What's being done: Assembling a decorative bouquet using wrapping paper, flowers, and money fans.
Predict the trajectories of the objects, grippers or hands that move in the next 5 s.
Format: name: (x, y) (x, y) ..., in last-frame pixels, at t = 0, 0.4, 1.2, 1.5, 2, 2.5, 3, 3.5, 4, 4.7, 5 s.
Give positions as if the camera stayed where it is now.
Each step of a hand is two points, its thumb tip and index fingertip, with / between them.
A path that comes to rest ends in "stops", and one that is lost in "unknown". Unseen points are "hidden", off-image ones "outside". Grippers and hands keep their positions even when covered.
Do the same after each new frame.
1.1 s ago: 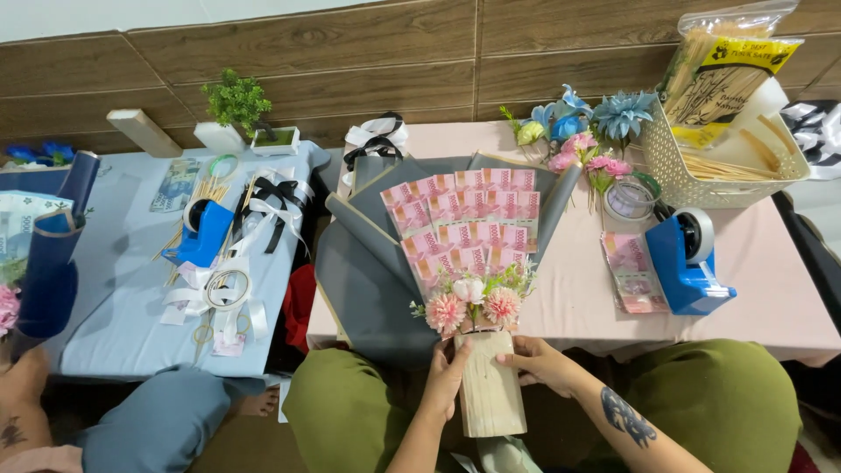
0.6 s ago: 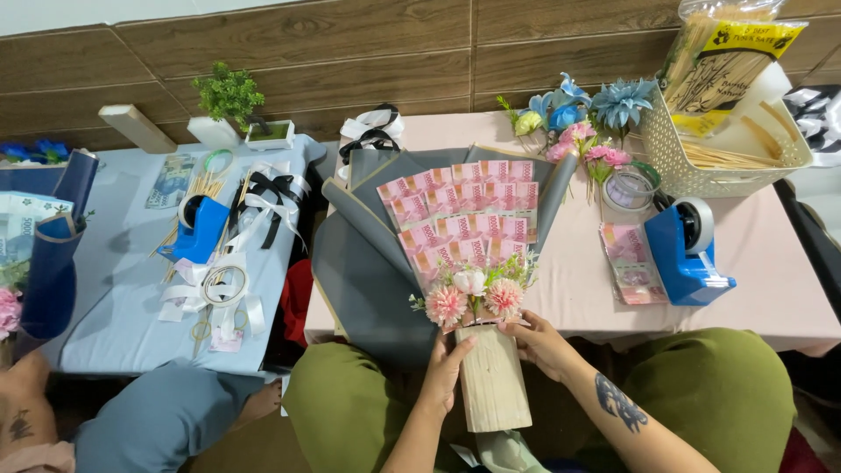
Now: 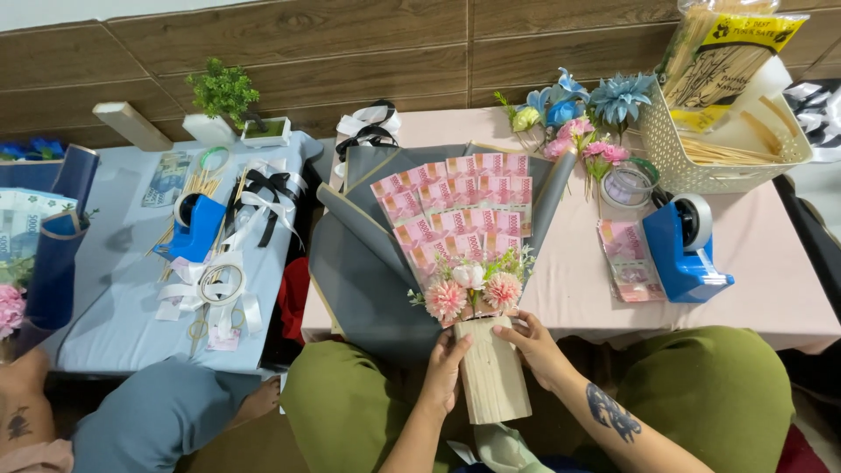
pink banknote and flower bouquet with gray wrapping: (468, 260) (469, 258) (467, 253) (470, 251) (468, 245) (467, 250) (466, 251) (468, 249) (465, 244) stops
left hand: (470, 336)/(466, 326) (473, 333)/(477, 336) (473, 330)/(466, 313) (474, 328)/(466, 312) (477, 327)/(467, 316) (476, 333)/(470, 325) (469, 328)/(471, 319) (470, 325)/(463, 319) (465, 325)/(465, 322) (458, 323)/(469, 332) (456, 321)/(464, 327)
right hand: (496, 327)/(504, 313) (502, 319)/(510, 315) (507, 318)/(504, 303) (508, 319)/(503, 301) (506, 310)/(512, 305) (504, 313)/(514, 304) (512, 319)/(510, 297) (509, 330)/(507, 317) (503, 318)/(501, 315) (504, 319)/(495, 309) (499, 306)/(496, 304)

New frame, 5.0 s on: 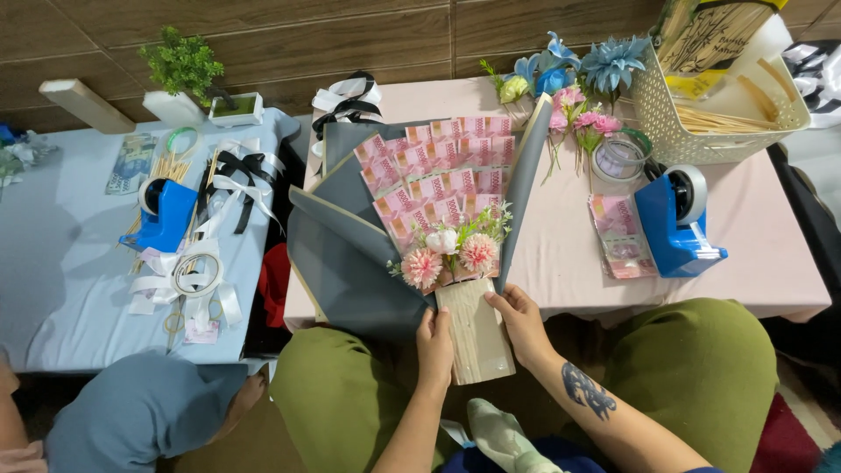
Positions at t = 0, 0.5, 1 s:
left hand: (443, 308)/(453, 314) (458, 292)/(423, 297) (443, 307)/(432, 308)
right hand: (488, 292)/(485, 290) (499, 292)/(497, 297) (500, 287)/(514, 302)

